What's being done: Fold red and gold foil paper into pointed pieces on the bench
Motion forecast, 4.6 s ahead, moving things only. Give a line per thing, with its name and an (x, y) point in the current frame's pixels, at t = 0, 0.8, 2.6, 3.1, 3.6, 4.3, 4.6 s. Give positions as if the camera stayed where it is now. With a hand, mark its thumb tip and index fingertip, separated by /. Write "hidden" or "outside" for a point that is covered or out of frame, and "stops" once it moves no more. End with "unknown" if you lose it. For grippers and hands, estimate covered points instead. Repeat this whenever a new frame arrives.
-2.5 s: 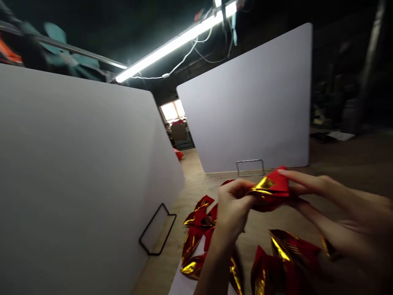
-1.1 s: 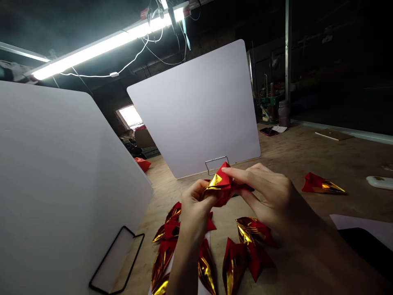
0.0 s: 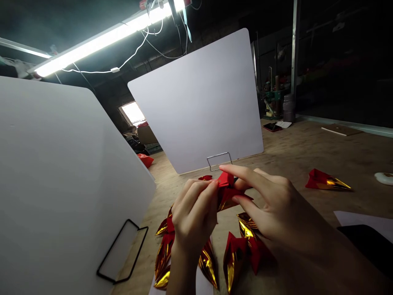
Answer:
folded red and gold foil piece: (226, 190) (235, 217) (243, 210) (245, 217) (249, 222) (254, 209) (253, 208)
left hand: (215, 192)/(226, 187) (224, 213)/(230, 196) unknown
right hand: (241, 193)/(220, 169) (245, 198)/(228, 180) (241, 187)/(241, 182) (246, 198)/(246, 188) (234, 195)/(234, 188) (234, 184)/(233, 178) (232, 184)/(232, 178)

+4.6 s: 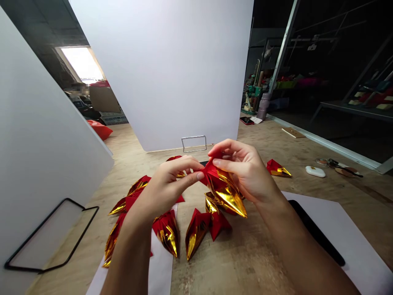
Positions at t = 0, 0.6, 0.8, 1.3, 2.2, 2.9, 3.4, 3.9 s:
folded red and gold foil piece: (223, 188) (225, 199) (228, 198) (228, 196) (218, 208) (216, 228) (249, 232) (265, 224)
black smartphone: (316, 232) (316, 232) (316, 232) (316, 232) (316, 232) (316, 232) (312, 232) (308, 232)
left hand: (206, 174)/(207, 180) (209, 187)/(211, 197) (209, 180)/(210, 188) (212, 173)/(208, 181) (205, 184)/(200, 178) (209, 203)/(199, 202) (257, 231)/(259, 212) (213, 177)/(204, 156)
right hand: (212, 162)/(213, 156) (215, 181)/(211, 165) (210, 171)/(209, 160) (211, 162)/(218, 154) (207, 180)/(215, 173) (220, 215)/(232, 185) (260, 228)/(262, 224) (330, 232)/(322, 224)

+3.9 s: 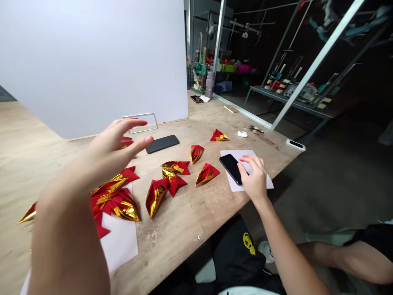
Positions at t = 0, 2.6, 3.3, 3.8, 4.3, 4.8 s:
black smartphone: (233, 169) outside hidden hidden hidden hidden
left hand: (154, 137)/(145, 125) (263, 279)/(258, 285) outside (253, 283)/outside outside (226, 251)/(235, 241)
right hand: (241, 163)/(239, 161) outside/(304, 277) (269, 286)/(266, 264) (255, 294)/(251, 273) (257, 265)/(258, 269) (247, 264)/(248, 258)

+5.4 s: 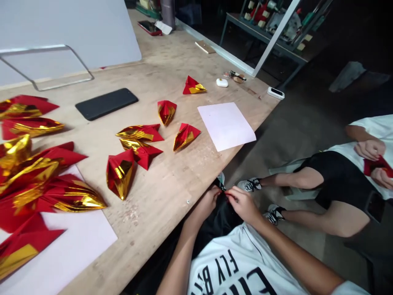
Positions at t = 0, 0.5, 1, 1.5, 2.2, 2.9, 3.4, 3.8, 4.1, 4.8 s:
red paper sheet with gold foil center and white back: (226, 125) (226, 125) (226, 125) (226, 125) (226, 125) (226, 138) (183, 203) (199, 192) (189, 191) (172, 194)
left hand: (225, 196)/(225, 194) (232, 189)/(230, 185) unknown
right hand: (230, 196)/(224, 197) (234, 188)/(229, 193) (255, 212)/(249, 218) (253, 169)/(245, 164) (244, 149)/(235, 144) (263, 149)/(257, 147) (226, 227)/(210, 243) (213, 163)/(211, 157) (229, 172)/(229, 164) (214, 201)/(217, 190)

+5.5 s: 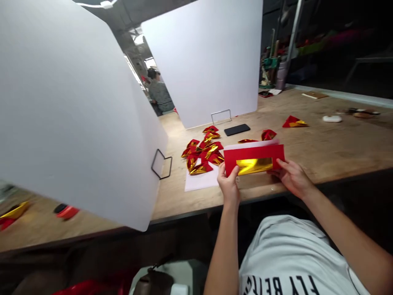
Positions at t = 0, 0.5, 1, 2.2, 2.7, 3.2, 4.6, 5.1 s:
red paper sheet with gold foil center and white back: (254, 159) (252, 167) (253, 174) (250, 168) (255, 168) (250, 171) (253, 177) (250, 186)
left hand: (237, 165)/(232, 161) (224, 166)/(223, 163) (224, 166)/(221, 162) (228, 160)/(223, 157) unknown
right hand: (272, 160)/(272, 156) (271, 160)/(272, 159) (273, 156)/(268, 154) (284, 148)/(269, 151) (293, 142)/(281, 142) (273, 150)/(268, 148) (261, 156)/(259, 155) unknown

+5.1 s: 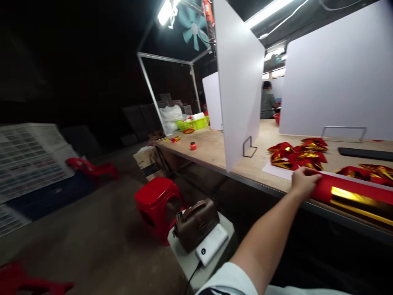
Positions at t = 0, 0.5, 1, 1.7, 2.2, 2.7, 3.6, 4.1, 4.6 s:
red paper sheet with gold foil center and white back: (356, 199) (360, 200) (349, 181) (349, 181) (349, 181) (349, 181) (349, 181) (349, 181) (356, 178)
left hand: (315, 168)/(319, 170) (323, 168)/(318, 167) (348, 124)/(335, 106) (360, 97)/(340, 89) (355, 125)/(337, 124) (379, 122)/(363, 110) (341, 131)/(326, 125) unknown

